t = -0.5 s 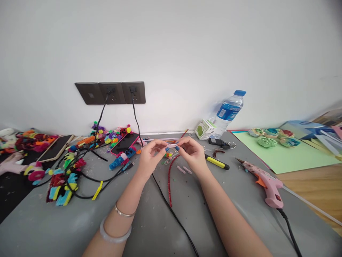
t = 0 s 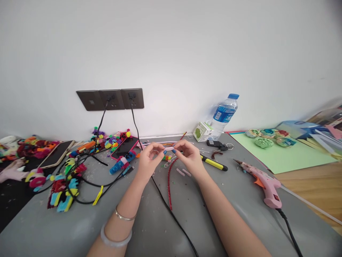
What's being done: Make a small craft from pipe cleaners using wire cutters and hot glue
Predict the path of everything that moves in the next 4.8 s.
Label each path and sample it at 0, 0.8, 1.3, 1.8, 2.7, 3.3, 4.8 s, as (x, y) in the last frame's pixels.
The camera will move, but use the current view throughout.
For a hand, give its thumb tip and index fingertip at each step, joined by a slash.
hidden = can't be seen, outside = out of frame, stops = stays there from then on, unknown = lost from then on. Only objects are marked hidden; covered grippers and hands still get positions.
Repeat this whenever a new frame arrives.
pink hot glue gun: (266, 181) (266, 181) (265, 181) (265, 180) (240, 135) (208, 138) (201, 148)
pale pink pipe cleaner craft piece: (169, 148) (168, 147) (169, 149) (171, 150) (171, 149) (173, 151) (175, 154)
right hand: (174, 150)/(174, 148) (185, 147)/(185, 141) (243, 172)/(247, 166) (257, 187)/(267, 198) (224, 148)/(221, 151) (204, 148)/(200, 152) (198, 160)/(202, 166)

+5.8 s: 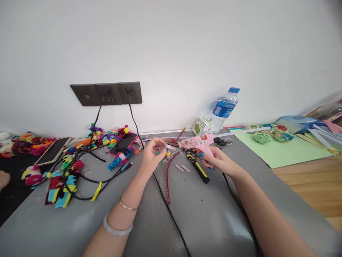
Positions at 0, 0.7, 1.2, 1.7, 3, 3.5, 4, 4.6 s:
pink hot glue gun: (201, 143) (201, 144) (216, 136) hidden (253, 174) stops
pale pink pipe cleaner craft piece: (169, 147) (168, 146) (168, 145) (168, 146) (166, 144) (171, 148) (176, 152) (178, 156)
short pale pink pipe cleaner segment: (179, 168) (179, 168) (179, 168) (179, 168) (179, 168) (178, 167) (184, 148) (181, 153)
left hand: (166, 150)/(164, 146) (164, 149)/(163, 146) (163, 148)/(158, 145) (164, 149)/(156, 144) (162, 148)/(154, 146) (168, 150)/(159, 149) (173, 153)/(165, 147) (175, 157)/(171, 150)
right hand: (198, 153)/(210, 165) (197, 154)/(208, 163) (211, 147)/(207, 151) unknown

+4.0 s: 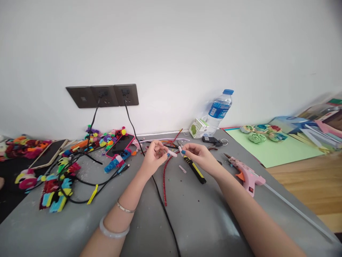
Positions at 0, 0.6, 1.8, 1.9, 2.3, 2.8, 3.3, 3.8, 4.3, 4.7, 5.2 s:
pale pink pipe cleaner craft piece: (173, 153) (175, 158) (176, 160) (176, 160) (176, 159) (176, 159) (176, 159) (175, 158) (175, 156) stops
short pale pink pipe cleaner segment: (180, 149) (177, 155) (176, 158) (176, 158) (176, 157) (176, 157) (176, 157) (175, 157) (175, 156) (176, 155) hidden
left hand: (170, 154)/(162, 148) (172, 159)/(167, 151) stops
right hand: (181, 151)/(182, 155) (179, 156)/(181, 159) (180, 161)/(180, 162) (180, 160)/(180, 162) (179, 160)/(179, 162) (178, 161)/(179, 162) (178, 161)/(179, 162) (178, 159)/(178, 161) (179, 152)/(178, 154) (179, 156)/(177, 154) (179, 156)/(177, 154)

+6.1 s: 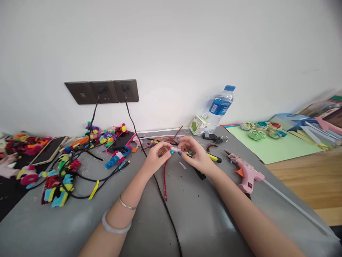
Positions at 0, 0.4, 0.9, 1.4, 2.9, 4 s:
right hand: (179, 152)/(178, 142) (179, 154)/(178, 144) (179, 153)/(177, 149) stops

